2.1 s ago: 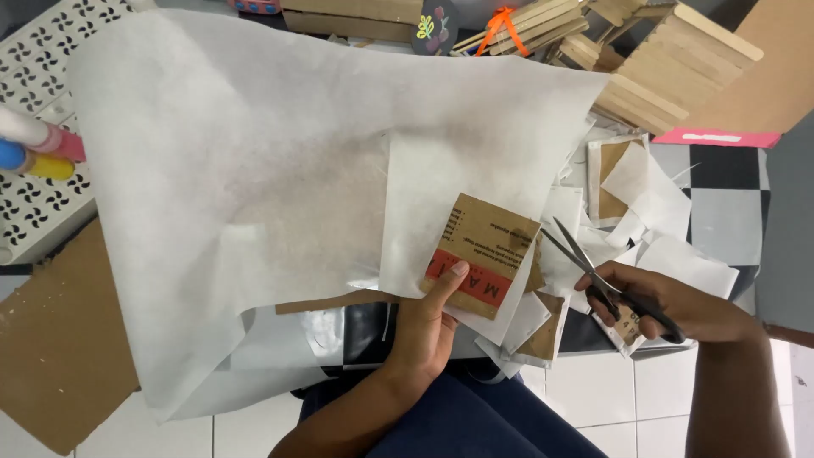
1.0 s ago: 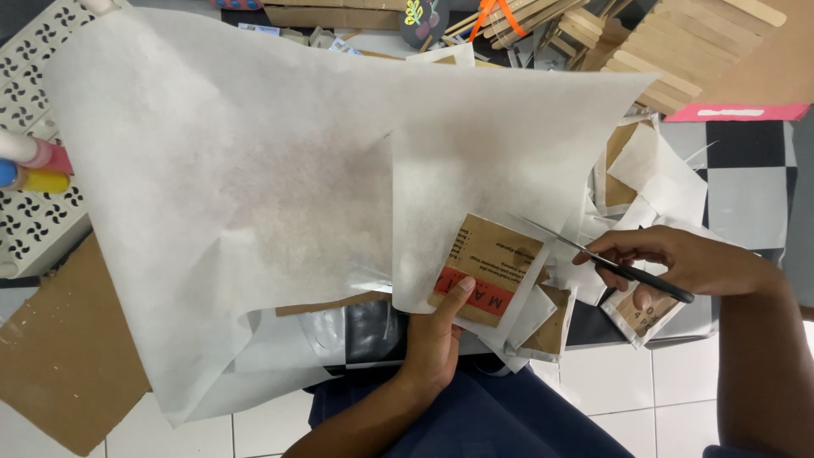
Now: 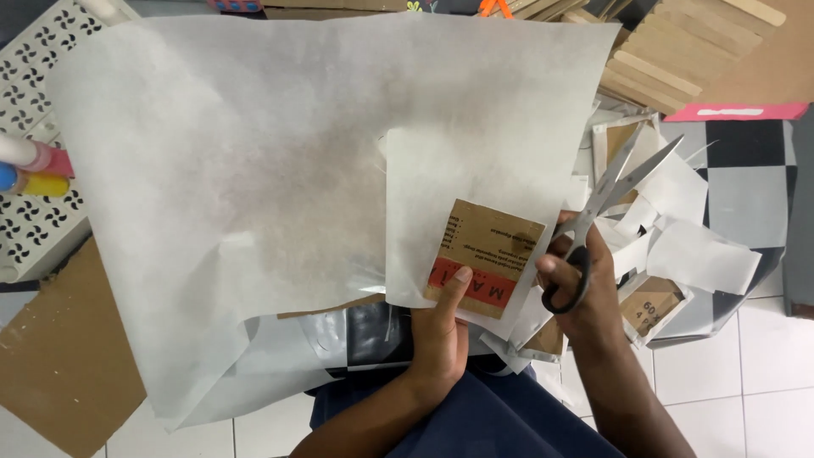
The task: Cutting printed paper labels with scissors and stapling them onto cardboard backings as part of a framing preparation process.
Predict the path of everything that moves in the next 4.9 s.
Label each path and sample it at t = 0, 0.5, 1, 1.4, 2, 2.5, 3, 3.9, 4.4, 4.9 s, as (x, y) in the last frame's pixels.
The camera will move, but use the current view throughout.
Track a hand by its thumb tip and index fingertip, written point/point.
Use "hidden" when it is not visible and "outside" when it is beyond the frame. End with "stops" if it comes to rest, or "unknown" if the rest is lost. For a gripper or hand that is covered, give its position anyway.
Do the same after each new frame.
black-handled scissors: (588, 219) (585, 204) (586, 188) (579, 190) (591, 182) (613, 257) (595, 237) (588, 229) (584, 226) (587, 223)
cardboard square with red printed stripe: (485, 257) (481, 254) (478, 250) (471, 250) stops
large white paper sheet: (312, 191) (313, 194) (313, 198) (311, 201) (306, 202) (300, 201) stops
right hand: (540, 259)/(546, 228) (526, 226)/(546, 204) (521, 216)/(541, 198) (517, 215)/(535, 203) (581, 232)/(560, 192) (627, 294)/(585, 268) (594, 268)/(566, 250) (591, 269)/(565, 243) (591, 266)/(567, 238) (592, 262)/(564, 238)

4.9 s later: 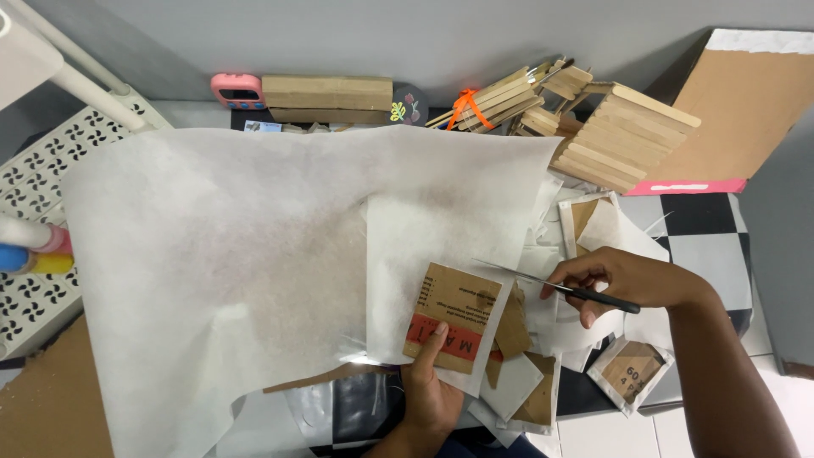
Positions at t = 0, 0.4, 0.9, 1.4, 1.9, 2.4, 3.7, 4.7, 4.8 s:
black-handled scissors: (562, 288) (561, 287) (554, 287) (546, 285) (544, 284) (537, 282) (524, 280) (602, 285) (645, 286)
cardboard square with red printed stripe: (453, 317) (453, 317) (455, 319) (457, 319) (459, 319) (461, 320) (463, 322) (465, 329) (468, 335)
large white paper sheet: (293, 276) (292, 276) (290, 276) (291, 275) (295, 271) (299, 275) (307, 277) (310, 274) (314, 275)
left hand: (442, 327)/(431, 298) (443, 328)/(432, 299) (446, 329)/(441, 299) (448, 329)/(447, 302) (448, 330)/(444, 300) (451, 331)/(445, 300) (456, 333)/(453, 305) (453, 339)/(449, 306) (456, 343)/(455, 315)
right hand: (570, 326)/(543, 302) (572, 327)/(544, 302) (563, 319)/(537, 301) (559, 316)/(533, 299) (556, 321)/(527, 298) (552, 322)/(524, 296) (539, 318)/(572, 290) (626, 331)/(582, 300) (688, 360)/(619, 306)

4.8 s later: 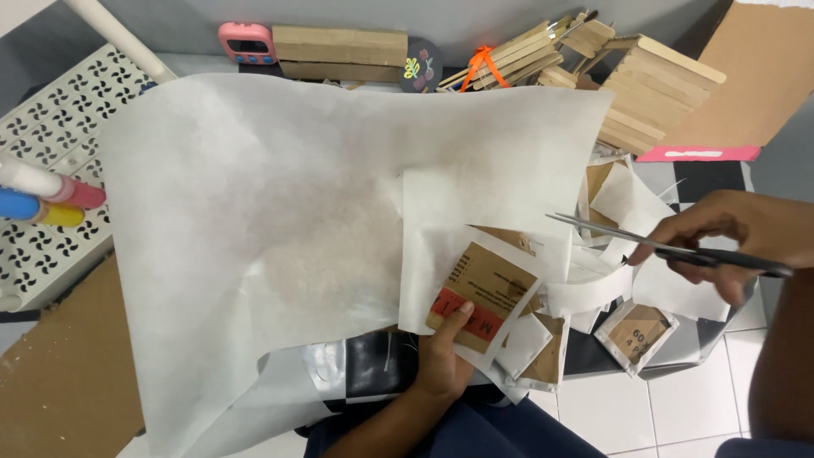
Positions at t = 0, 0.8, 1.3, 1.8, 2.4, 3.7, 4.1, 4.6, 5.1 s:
black-handled scissors: (661, 247) (621, 282) (462, 188) (720, 155) (713, 274) (554, 275) (544, 269) (544, 264) (546, 254)
cardboard square with red printed stripe: (481, 296) (434, 353) (403, 395) (379, 312) (408, 260) (465, 376) (449, 362) (448, 354) (449, 345)
large white paper sheet: (326, 235) (315, 260) (347, 271) (446, 268) (433, 246) (325, 274) (319, 274) (317, 268) (311, 265)
left hand: (469, 304)/(467, 277) (420, 358)/(422, 332) (390, 396)/(406, 373) (350, 313)/(367, 285) (399, 249)/(378, 237) (449, 378)/(463, 342) (436, 365)/(446, 329) (436, 356)/(446, 321) (435, 348)/(446, 314)
right hand: (704, 317)/(633, 268) (668, 344)/(610, 310) (470, 233)/(469, 188) (641, 196)/(666, 151) (650, 293)/(683, 257) (590, 304)/(548, 303) (586, 301)/(538, 298) (584, 295)/(540, 290) (566, 267)/(547, 277)

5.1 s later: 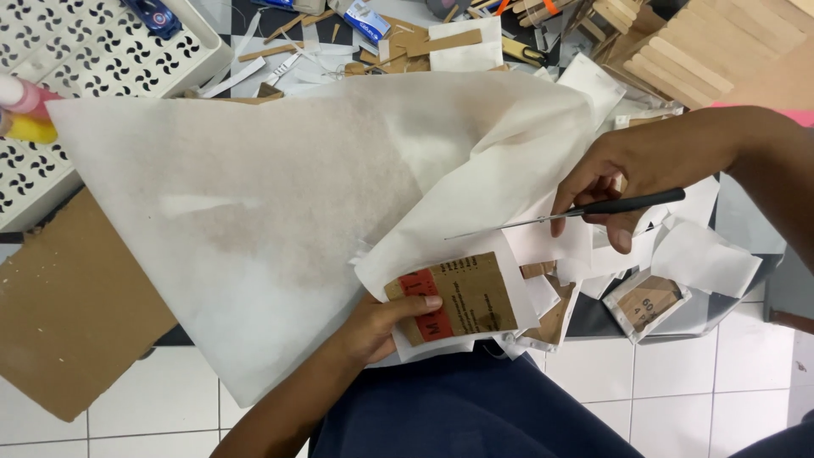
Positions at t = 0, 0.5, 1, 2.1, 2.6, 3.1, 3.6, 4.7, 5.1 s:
black-handled scissors: (567, 214) (568, 215) (554, 215) (542, 225) (538, 224) (532, 229) (523, 232) (503, 240) (494, 247)
cardboard square with red printed stripe: (452, 299) (451, 301) (448, 302) (454, 309) (454, 310) (457, 317) (458, 326) (461, 334) (463, 335)
left hand: (438, 302)/(452, 267) (438, 305)/(451, 272) (436, 305)/(452, 271) (440, 311)/(457, 280) (440, 314)/(456, 281) (443, 319)/(457, 285) (443, 327)/(464, 292) (443, 330)/(466, 298) (444, 331)/(469, 301)
right hand: (587, 230)/(564, 238) (611, 249)/(565, 236) (594, 255)/(553, 242) (581, 252)/(543, 251) (576, 260)/(535, 250) (569, 264)/(531, 256) (561, 247)/(525, 255) (550, 281)/(505, 263) (542, 289)/(499, 266)

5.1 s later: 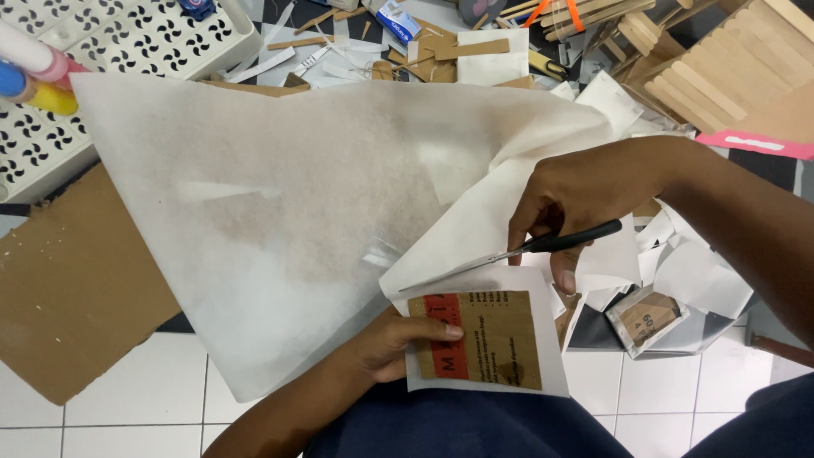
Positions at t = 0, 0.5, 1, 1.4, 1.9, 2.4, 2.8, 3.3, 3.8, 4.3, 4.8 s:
black-handled scissors: (515, 252) (503, 258) (490, 262) (502, 189) (599, 176) (563, 170) (547, 161) (527, 167) (444, 156) (472, 182) (472, 182)
cardboard square with red printed stripe: (476, 338) (478, 340) (479, 344) (449, 298) (408, 243) (410, 237) (358, 215) (328, 241) (331, 226) (305, 210) (292, 223)
large white paper sheet: (331, 206) (332, 207) (331, 206) (334, 222) (334, 222) (334, 222) (334, 231) (310, 235) (263, 212) (246, 211) (246, 211)
small white paper square: hidden hidden hidden (449, 294) (402, 241) (406, 235) (349, 213) (325, 240) (326, 229) (304, 210) (298, 224)
purple stapler: hidden hidden hidden hidden hidden hidden hidden hidden (419, 274) (419, 274) (430, 290)
left hand: (458, 333)/(481, 305) (461, 336)/(484, 307) (463, 336)/(490, 308) (434, 302)/(447, 270) (395, 253)/(394, 211) (390, 244)/(378, 192) (342, 235)/(321, 182) (301, 261)/(281, 207) (303, 239)/(295, 199) (273, 222)/(268, 186) (259, 235)/(248, 197)
right hand: (563, 296)/(517, 271) (552, 302)/(507, 276) (534, 305)/(501, 283) (522, 240)/(489, 199) (572, 218)/(609, 172) (550, 202)/(583, 178) (525, 180)/(568, 166) (506, 183)/(541, 162) (442, 179)/(467, 143) (422, 280)/(431, 257) (450, 299)/(437, 272)

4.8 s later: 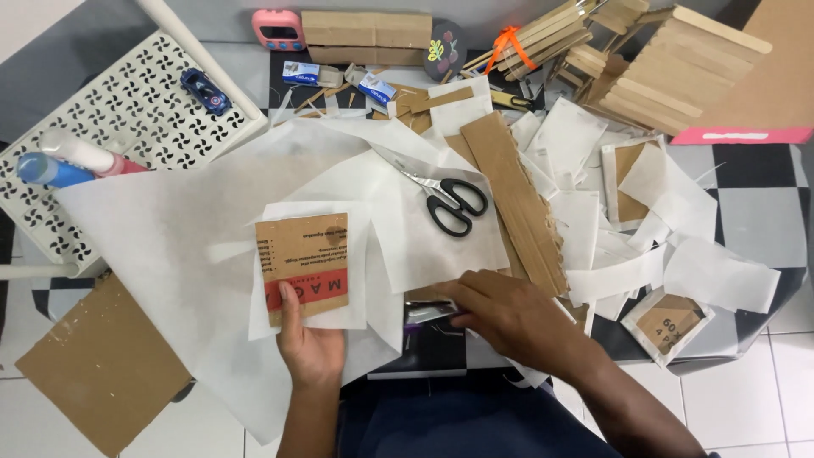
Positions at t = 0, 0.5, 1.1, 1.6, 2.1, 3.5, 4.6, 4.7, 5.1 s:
cardboard square with red printed stripe: (304, 268) (332, 243) (412, 188) (409, 153) (408, 161) (407, 160) (413, 184) (412, 185) (406, 190)
small white paper square: (309, 268) (332, 247) (411, 188) (410, 149) (408, 157) (407, 158) (413, 184) (412, 185) (406, 191)
purple stapler: (430, 313) (505, 228) (503, 139) (493, 124) (490, 128) (489, 136) (499, 144) (495, 144) (482, 171)
left hand: (274, 281)/(265, 251) (308, 254)/(293, 218) (388, 189)/(403, 190) (399, 155)/(399, 158) (393, 162)/(395, 153) (393, 170)/(397, 151) (399, 184)/(404, 176) stops
right hand: (450, 319)/(435, 296) (485, 267)/(478, 248) (438, 179)/(477, 172) (439, 139)/(471, 139) (437, 146)/(467, 145) (435, 152)/(464, 153) (444, 149)/(457, 108) (443, 149)/(449, 129) (438, 160)/(436, 143)

